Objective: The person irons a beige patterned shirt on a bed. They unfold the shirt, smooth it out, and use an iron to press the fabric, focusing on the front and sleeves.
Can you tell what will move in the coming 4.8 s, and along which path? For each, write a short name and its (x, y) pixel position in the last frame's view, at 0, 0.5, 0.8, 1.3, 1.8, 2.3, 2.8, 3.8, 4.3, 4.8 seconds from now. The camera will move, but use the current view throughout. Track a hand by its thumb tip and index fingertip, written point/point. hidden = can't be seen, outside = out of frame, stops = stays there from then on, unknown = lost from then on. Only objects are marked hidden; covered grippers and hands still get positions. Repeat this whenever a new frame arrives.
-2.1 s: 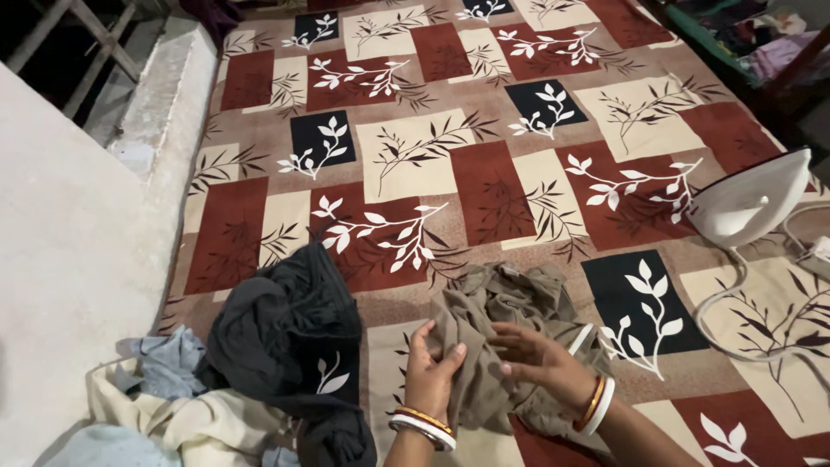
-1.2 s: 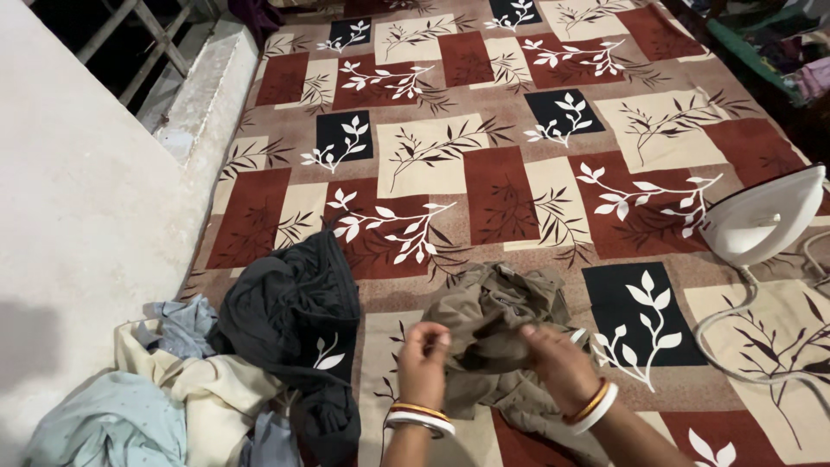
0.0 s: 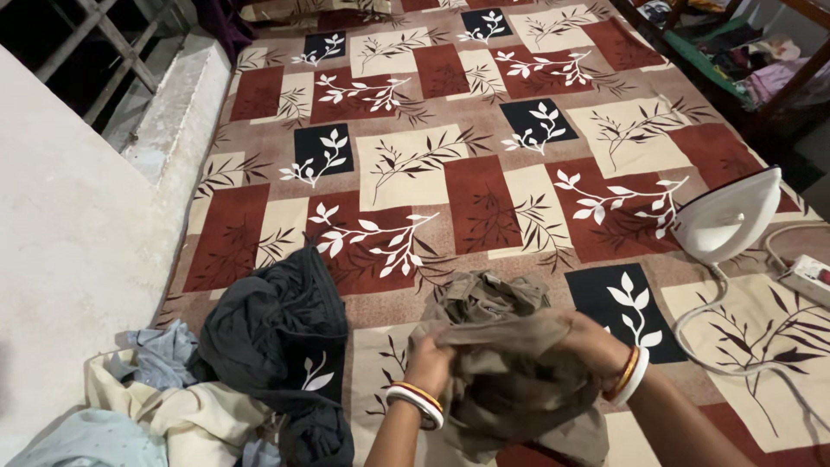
beige patterned shirt: (508, 366) (497, 370) (512, 371) (533, 386) (551, 394) (536, 379) (519, 369) (491, 335) (564, 340) (557, 355)
left hand: (453, 350)/(452, 327) (463, 373)/(448, 372) (495, 420)/(470, 392) (521, 375)/(527, 353) (482, 329)/(493, 323) (453, 325)/(459, 337) (467, 352)/(468, 345) (501, 312)/(495, 288) (523, 309)/(540, 292) (553, 329)/(526, 310)
right hand: (543, 341)/(526, 324) (526, 392)/(515, 363) (545, 348)/(529, 349) (550, 370)/(543, 343) (589, 397)/(557, 351) (569, 382)/(533, 337) (552, 335)/(528, 312) (572, 286)/(550, 276) (599, 287)/(597, 288) (608, 310)/(599, 301)

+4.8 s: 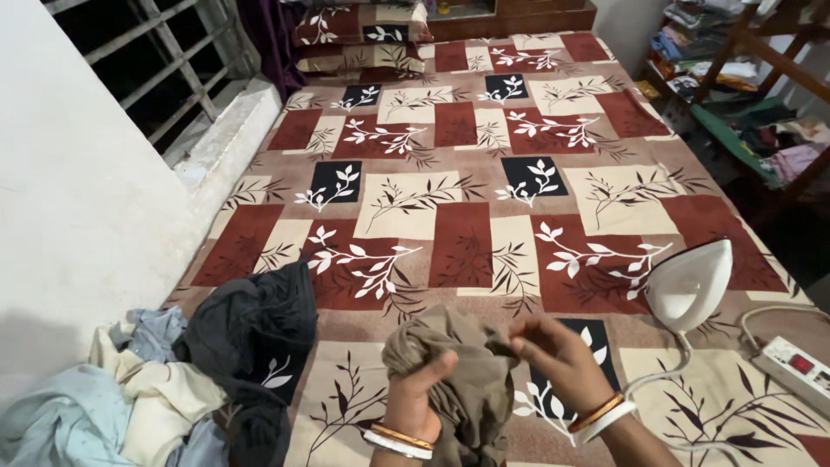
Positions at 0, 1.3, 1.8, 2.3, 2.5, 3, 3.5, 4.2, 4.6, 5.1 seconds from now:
beige patterned shirt: (460, 376) (425, 378) (437, 371) (392, 401) (395, 403) (421, 413) (426, 406) (427, 402) (420, 390) (409, 398)
left hand: (452, 348)/(436, 330) (423, 386)/(434, 349) (430, 415)/(441, 386) (356, 392)/(351, 384) (400, 429)/(378, 395) (338, 369)/(330, 364) (329, 351)/(325, 349) (398, 415)/(399, 418) (442, 454)/(449, 454) (406, 369)/(418, 370)
right hand: (518, 343)/(514, 334) (444, 370)/(440, 345) (455, 245)/(450, 248) (462, 426)/(476, 387) (467, 429)/(474, 411) (508, 344)/(490, 358) (531, 354)/(532, 347) (530, 362)/(539, 361) (443, 403)/(441, 381) (452, 375)/(450, 349)

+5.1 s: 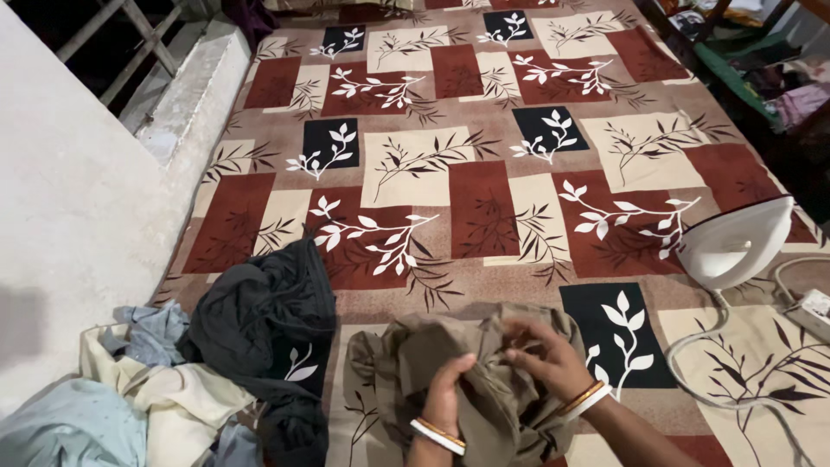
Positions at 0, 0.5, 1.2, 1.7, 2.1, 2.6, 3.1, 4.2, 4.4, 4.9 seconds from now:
beige patterned shirt: (469, 383) (482, 381) (507, 377) (491, 356) (522, 353) (520, 373) (488, 394) (493, 398) (490, 403) (485, 400)
left hand: (464, 353)/(475, 352) (456, 349)/(467, 349) (545, 420)/(552, 393) (452, 326)/(450, 307) (399, 330)/(392, 317) (396, 335)/(395, 330) (475, 392)/(475, 365) (396, 371)/(408, 357) (387, 382)/(397, 368) (369, 388)/(369, 377)
right hand: (515, 357)/(509, 329) (560, 292)/(559, 296) (569, 316)/(534, 300) (552, 355)/(537, 341) (725, 251)/(722, 242) (709, 308)/(718, 294) (541, 376)/(539, 355) (616, 334)/(610, 339) (608, 344)/(603, 346) (584, 395)/(586, 384)

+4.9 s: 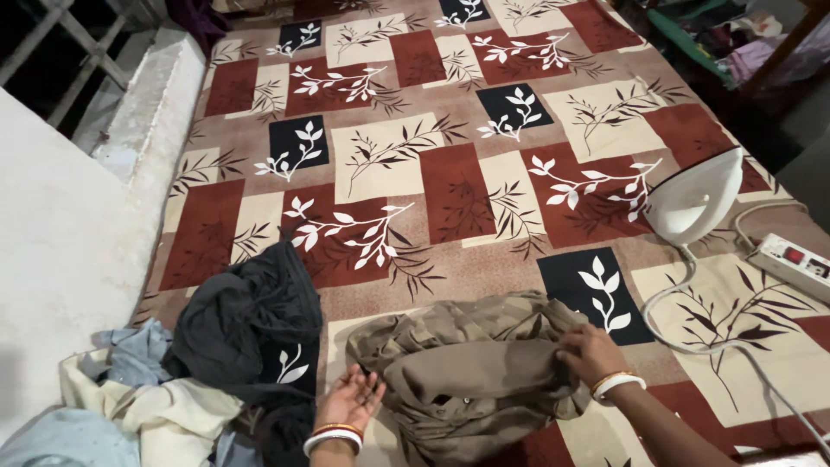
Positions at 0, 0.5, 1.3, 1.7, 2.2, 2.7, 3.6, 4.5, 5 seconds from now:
beige patterned shirt: (469, 374) (473, 361) (490, 370) (485, 367) (473, 373) (473, 374) (478, 370) (497, 363) (528, 326)
left hand: (356, 375)/(355, 365) (490, 335)/(503, 340) (362, 377)/(371, 365) (443, 387)/(418, 362) (381, 381)/(385, 375) (384, 414)/(364, 378) (388, 396)/(393, 398) (475, 344)/(469, 320) (442, 330)/(433, 316)
right hand: (561, 356)/(561, 346) (547, 331)/(543, 321) (614, 331)/(612, 324) (594, 352)/(592, 344) (598, 334)/(595, 325) (588, 319)/(587, 311) (571, 321)/(571, 311) (571, 321)/(579, 307) (675, 231)/(672, 230)

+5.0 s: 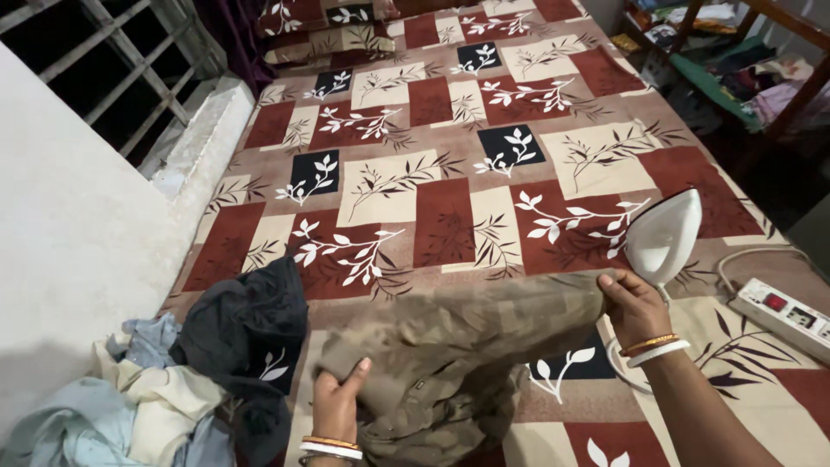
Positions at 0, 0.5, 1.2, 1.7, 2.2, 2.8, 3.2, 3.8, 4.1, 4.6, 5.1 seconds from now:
beige patterned shirt: (447, 363) (448, 354) (293, 292) (398, 296) (406, 307) (429, 290) (420, 289) (422, 281) (417, 282) (412, 288) (414, 291)
left hand: (362, 360)/(358, 346) (332, 343)/(326, 328) (193, 276)/(173, 266) (349, 254)/(343, 247) (362, 258)/(361, 250) (393, 248)/(386, 243) (491, 278)/(491, 260) (488, 280)/(491, 258) (463, 258)/(462, 240) (488, 318)/(487, 292) (482, 330)/(482, 324)
right hand: (605, 279)/(601, 277) (599, 252)/(587, 249) (535, 261)/(572, 142) (529, 309)/(553, 267) (494, 326)/(494, 327) (553, 297)/(557, 294) (520, 334)/(541, 324) (488, 286)/(504, 263) (508, 287)/(523, 267) (508, 287)/(523, 267) (518, 296)/(528, 273)

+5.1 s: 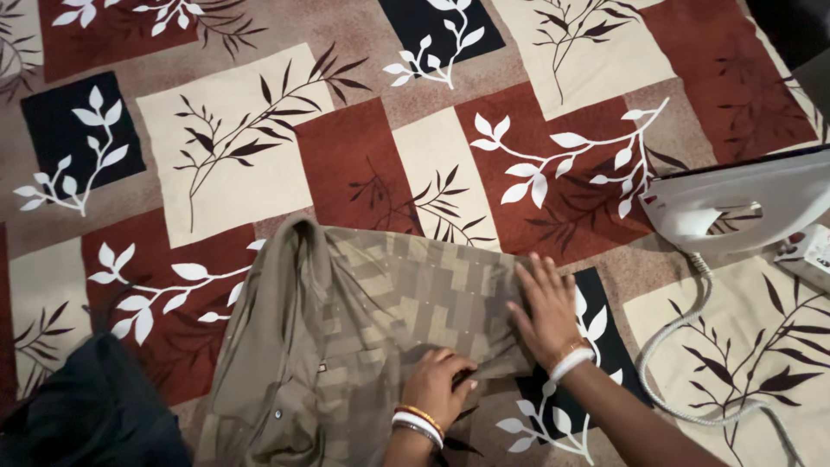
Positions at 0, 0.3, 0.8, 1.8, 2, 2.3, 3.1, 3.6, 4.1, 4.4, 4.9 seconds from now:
beige patterned shirt: (357, 340) (348, 341) (348, 346) (354, 324) (358, 321) (359, 327) (342, 368) (341, 369) (330, 374) stops
white electric iron: (734, 206) (734, 206) (734, 206) (734, 206) (734, 206) (734, 206) (627, 236) (503, 344) (463, 358) (456, 329) (426, 291)
left hand: (473, 382)/(469, 369) (467, 360)/(477, 338) (474, 357)/(481, 321) (480, 299)/(474, 267) (463, 263)/(456, 227) (450, 258)/(439, 221) (427, 354)/(378, 314) (443, 415)/(400, 349) (378, 364)/(344, 338) stops
right hand: (510, 306)/(518, 268) (507, 410)/(494, 393) (504, 384)/(495, 362) (488, 316)/(503, 276) (482, 316)/(499, 272) (496, 332)/(522, 283) (646, 234)/(650, 237) (487, 364)/(502, 335) (457, 371)/(472, 338) (447, 329)/(463, 293) (418, 276)/(446, 248)

